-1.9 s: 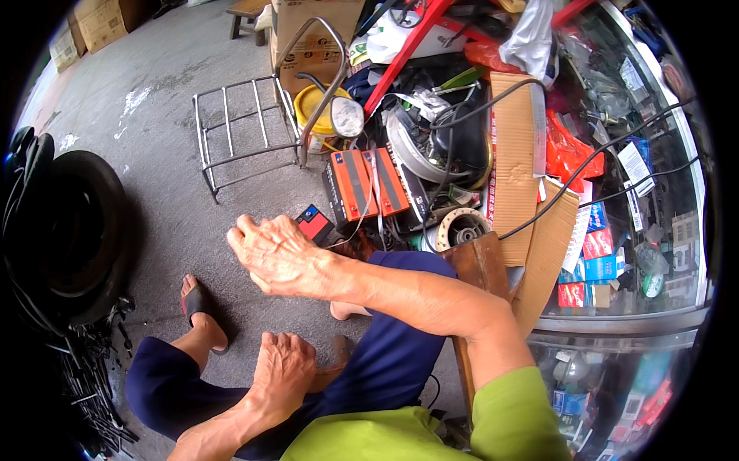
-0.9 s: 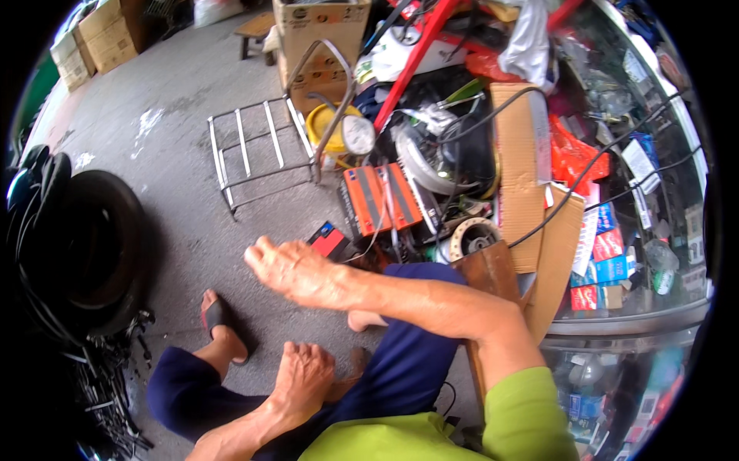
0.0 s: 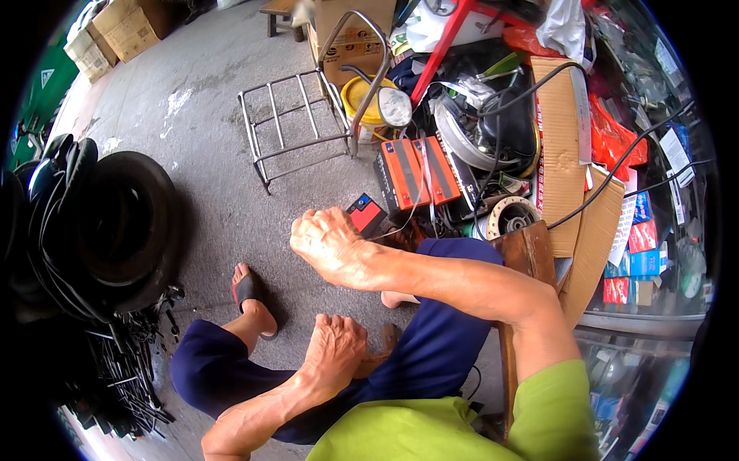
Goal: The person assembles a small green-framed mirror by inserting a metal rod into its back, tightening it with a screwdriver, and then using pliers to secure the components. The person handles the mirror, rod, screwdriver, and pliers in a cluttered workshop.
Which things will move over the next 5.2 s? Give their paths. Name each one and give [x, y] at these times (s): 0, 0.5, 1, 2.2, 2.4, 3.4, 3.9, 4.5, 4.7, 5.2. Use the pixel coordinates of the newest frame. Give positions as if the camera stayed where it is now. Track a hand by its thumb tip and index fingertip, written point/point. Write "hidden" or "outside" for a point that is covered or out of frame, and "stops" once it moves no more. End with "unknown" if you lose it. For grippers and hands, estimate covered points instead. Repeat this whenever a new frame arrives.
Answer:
green-framed mirror with metal stem: hidden hidden hidden hidden hidden [280, 114] [345, 196] [323, 157] [325, 146] [301, 178]
long red-handled screwdriver: hidden [370, 123] [446, 157] hidden hidden [410, 98] [346, 108] [304, 92] [320, 72] [311, 103]
left hand: [343, 352]/[348, 335] [365, 314]/[363, 308] [423, 184]/[424, 178] [507, 203]/[514, 193] [519, 193]/[518, 185] [268, 162]/[304, 168] [325, 229]/[349, 249] [269, 185]/[292, 216] [280, 171]/[291, 190] [288, 183]/[256, 148]
right hand: [314, 250]/[306, 234] [401, 122]/[393, 148] [437, 189]/[433, 189] [394, 218]/[397, 204] [399, 203]/[400, 188] [457, 133]/[439, 134] [362, 131]/[351, 132] [349, 120]/[333, 134] [354, 112]/[338, 124] [330, 136]/[333, 135]

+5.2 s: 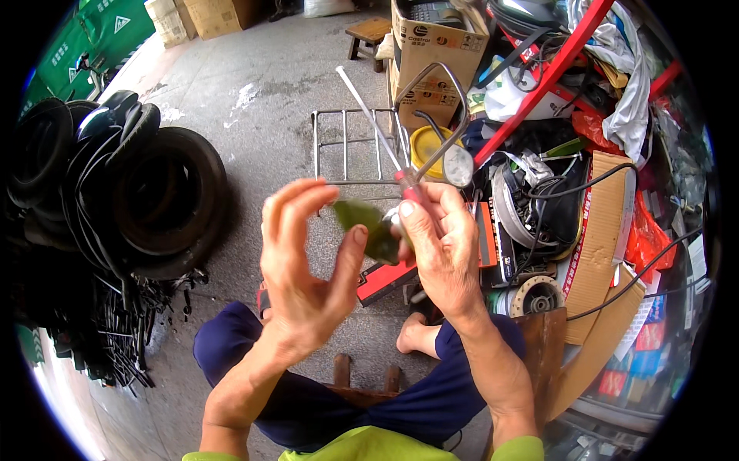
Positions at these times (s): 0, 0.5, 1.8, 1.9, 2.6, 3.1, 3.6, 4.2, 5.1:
green-framed mirror with metal stem: [369, 230] [325, 231] [368, 270] [360, 268] [333, 269] [353, 267] [375, 276] [335, 317] [312, 298]
long red-handled screwdriver: [395, 164] [397, 158] [492, 126] [470, 137] [431, 150] [441, 140] [397, 174] [423, 156] [447, 208]
left hand: [359, 236]/[339, 196] [374, 246]/[328, 199] [330, 218]/[349, 221] [318, 215]/[339, 217] [319, 221]/[311, 219] [298, 208]/[314, 217] [323, 219]/[337, 227] [278, 213]/[293, 247] [244, 213]/[303, 206]
right hand: [407, 202]/[407, 198] [416, 200]/[415, 187] [510, 197]/[501, 174] [498, 203]/[490, 180] [492, 199]/[472, 184] [477, 185]/[465, 173] [443, 213]/[438, 194] [490, 197]/[466, 182] [564, 222]/[528, 207]

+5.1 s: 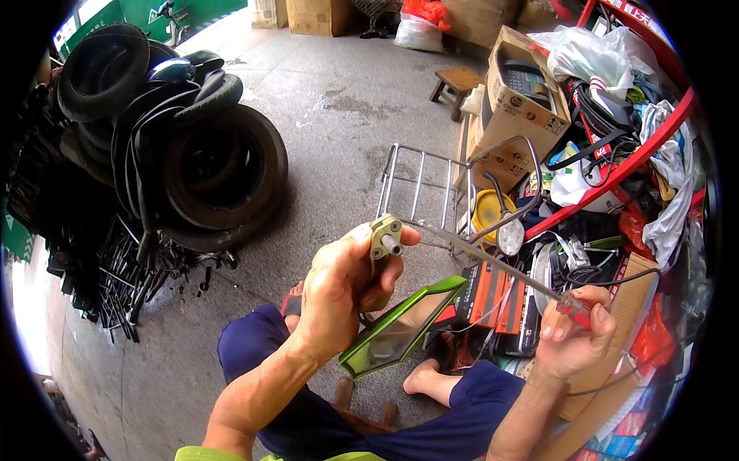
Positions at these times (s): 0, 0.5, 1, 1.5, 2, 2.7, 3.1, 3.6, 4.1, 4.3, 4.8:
green-framed mirror with metal stem: [401, 327] [406, 319] [388, 286] [384, 301] [422, 410] [442, 345] [436, 338] [444, 352] [448, 357] [449, 357] [446, 366]
long red-handled screwdriver: [520, 277] [514, 289] [497, 285] [497, 281] [487, 313] [535, 320] [515, 345] [525, 344] [556, 348] stops
left hand: [365, 233]/[410, 242] [367, 233]/[412, 238] [348, 233]/[384, 225] [353, 223]/[382, 255] [421, 329]/[439, 357] [401, 258]/[430, 302] [379, 245]/[407, 295] [399, 248]/[427, 295] [404, 250]/[456, 294] [402, 247]/[464, 288] [424, 257]/[457, 286]
right hand: [603, 308]/[581, 291] [600, 316]/[574, 301] [582, 321]/[561, 298] [596, 290]/[588, 266] [581, 217]/[532, 257] [617, 309]/[611, 328] [550, 382]/[616, 334] [574, 384]/[627, 338] [634, 371]/[669, 331] [649, 373]/[665, 330] [647, 371]/[670, 341]

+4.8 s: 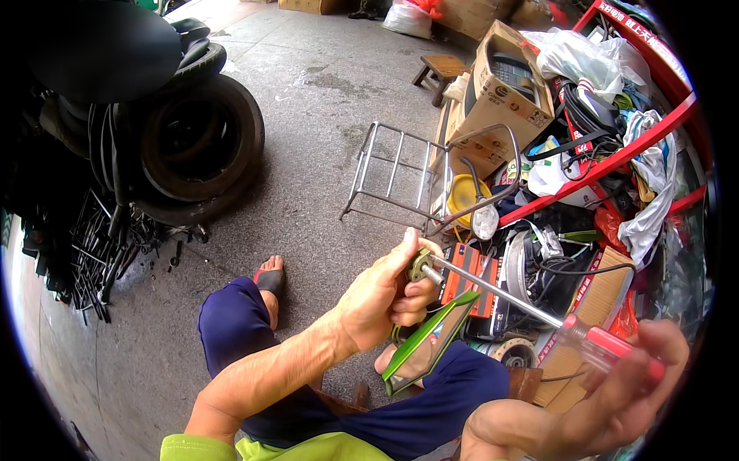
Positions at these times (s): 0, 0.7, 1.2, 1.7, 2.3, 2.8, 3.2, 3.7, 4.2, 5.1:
green-framed mirror with metal stem: [428, 342] [425, 354] [431, 360] [428, 368] [430, 367] [433, 364] stops
long red-handled screwdriver: [551, 320] [552, 325] [556, 328] [560, 328] [564, 333] [562, 327] [564, 327] [567, 325] [559, 328] [567, 316]
left hand: [408, 229]/[440, 261] [421, 239]/[439, 276] [424, 254]/[436, 290] [428, 275]/[440, 293] [420, 283]/[444, 292] [417, 243]/[442, 295] [413, 245]/[442, 291] [415, 244]/[443, 293] [415, 242]/[442, 290] [416, 241]/[440, 288]
right hand: [640, 344]/[657, 322] [648, 343]/[647, 323] [628, 354]/[658, 320] [657, 359]/[673, 310] [651, 351]/[683, 307] [656, 344]/[673, 307] [655, 350]/[674, 306] [656, 347]/[672, 299] [652, 348]/[669, 292] [668, 341]/[680, 292]

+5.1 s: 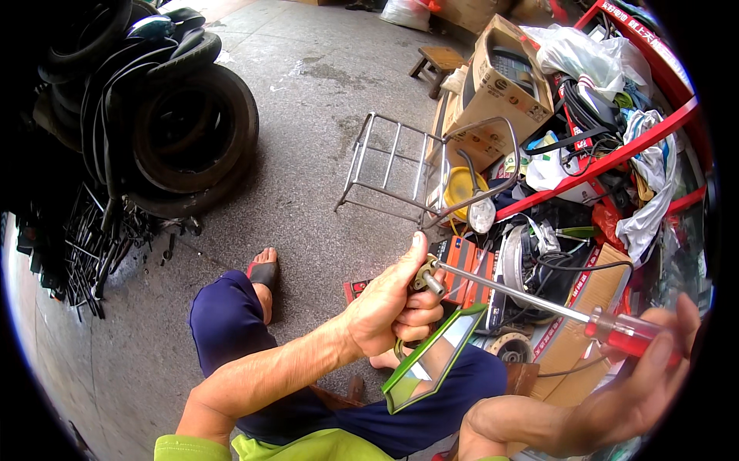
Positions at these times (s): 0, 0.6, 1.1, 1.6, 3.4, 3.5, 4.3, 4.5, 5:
green-framed mirror with metal stem: [432, 358] [433, 353] [431, 349] [430, 368] [423, 373] [422, 373] [421, 364] [427, 382] [432, 371]
long red-handled screwdriver: [568, 312] [576, 312] [578, 315] hidden hidden hidden hidden hidden [579, 345]
left hand: [412, 234]/[437, 282] [408, 227]/[437, 273] [422, 260]/[429, 270] [411, 278]/[418, 296] [403, 236]/[440, 303] [403, 236]/[441, 303] [415, 247]/[444, 312] [403, 242]/[426, 308] [402, 234]/[421, 299]
right hand: [669, 340]/[681, 291] [684, 348]/[691, 314] [682, 346]/[682, 314] unknown

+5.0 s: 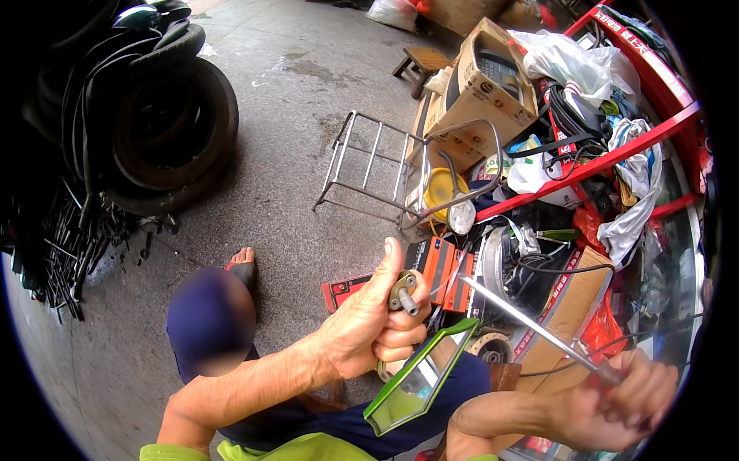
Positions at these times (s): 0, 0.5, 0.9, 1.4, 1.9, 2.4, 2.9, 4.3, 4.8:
green-framed mirror with metal stem: [420, 377] [419, 378] [421, 377] [421, 381] [420, 384] [420, 382] [419, 383] [415, 347] [418, 351]
long red-handled screwdriver: [566, 348] [546, 362] [548, 359] [538, 362] [539, 363] [538, 369] [532, 370] [529, 365] [532, 352]
left hand: [388, 238]/[407, 305] [391, 244]/[413, 308] [393, 245]/[416, 308] [400, 248]/[415, 309] [411, 254]/[413, 311] [413, 256]/[412, 313] [414, 257]/[415, 313] [364, 229]/[421, 301] [366, 228]/[410, 299]

